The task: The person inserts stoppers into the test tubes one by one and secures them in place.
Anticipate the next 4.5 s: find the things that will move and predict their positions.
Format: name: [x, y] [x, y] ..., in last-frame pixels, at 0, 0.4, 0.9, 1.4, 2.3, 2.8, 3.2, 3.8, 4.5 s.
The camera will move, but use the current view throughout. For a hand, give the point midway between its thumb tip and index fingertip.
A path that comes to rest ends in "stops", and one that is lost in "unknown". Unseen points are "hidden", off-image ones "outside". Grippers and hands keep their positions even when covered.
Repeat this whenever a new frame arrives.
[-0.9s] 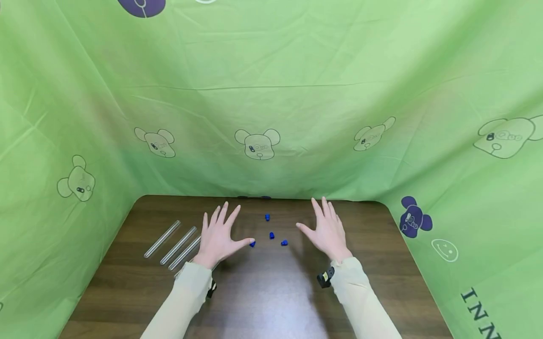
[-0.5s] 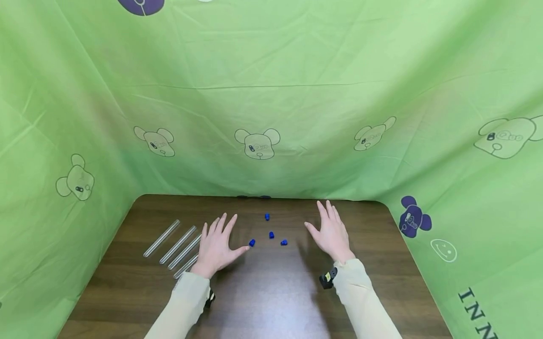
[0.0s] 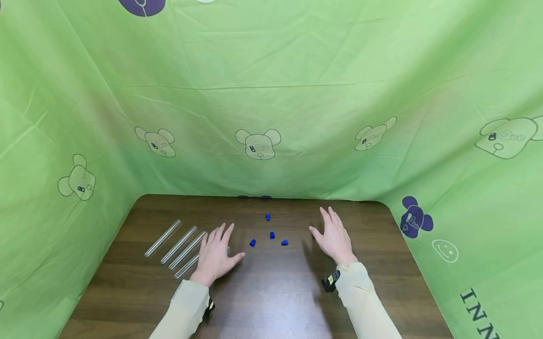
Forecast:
left hand: [253, 238] [249, 241] [246, 246] [241, 252] [233, 261] stops
right hand: [331, 217] [334, 221] [335, 225] [334, 228] [333, 227] [329, 231] [327, 233] stops

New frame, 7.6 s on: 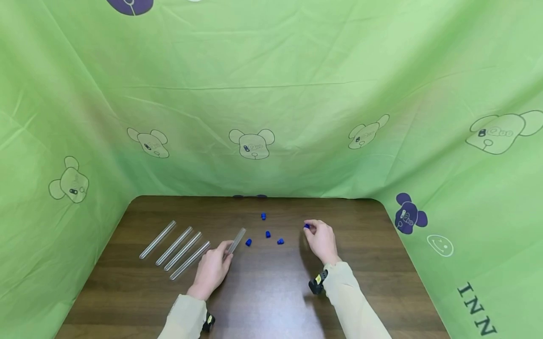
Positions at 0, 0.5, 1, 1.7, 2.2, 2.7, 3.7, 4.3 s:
clear test tube: [232, 249] [235, 249] [241, 248] [245, 247] [249, 247] [253, 246] [258, 247] [261, 247]
blue stopper: [307, 226] [305, 222] [303, 220] [296, 218] [293, 217] [288, 217] [279, 222] [276, 224]
left hand: [248, 248] [252, 248] [257, 247] [262, 246] [265, 246] [269, 246] [274, 248] [276, 249]
right hand: [319, 224] [317, 221] [315, 218] [311, 215] [307, 215] [304, 214] [294, 219] [292, 220]

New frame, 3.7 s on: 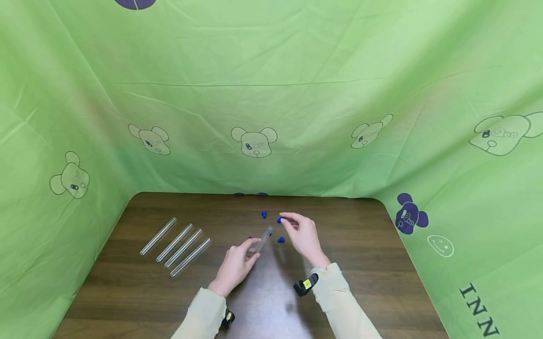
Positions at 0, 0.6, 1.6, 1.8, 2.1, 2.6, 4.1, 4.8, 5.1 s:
right hand: [295, 217] [293, 219] [290, 222] stops

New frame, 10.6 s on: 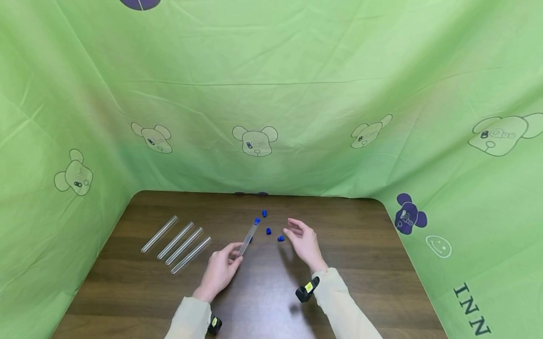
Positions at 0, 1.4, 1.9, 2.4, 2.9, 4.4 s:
clear test tube: [246, 243] [225, 247] [219, 250] stops
blue stopper: [257, 221] [234, 225] [228, 227] stops
left hand: [257, 251] [237, 255] [233, 254] stops
right hand: [301, 224] [295, 232] [294, 235] stops

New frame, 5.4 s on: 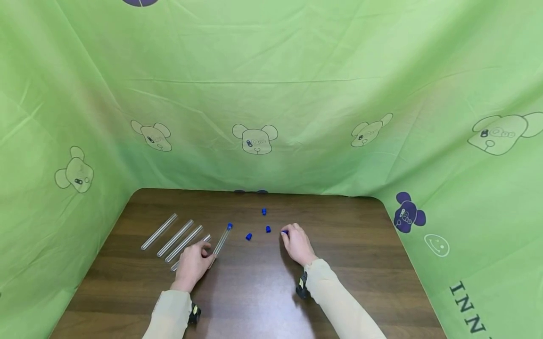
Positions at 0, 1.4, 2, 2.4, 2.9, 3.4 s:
clear test tube: [191, 253] [191, 253] [190, 252] [192, 251] [195, 249] [198, 244]
left hand: [228, 251] [203, 253] [202, 255] [204, 254] [208, 251] [212, 246]

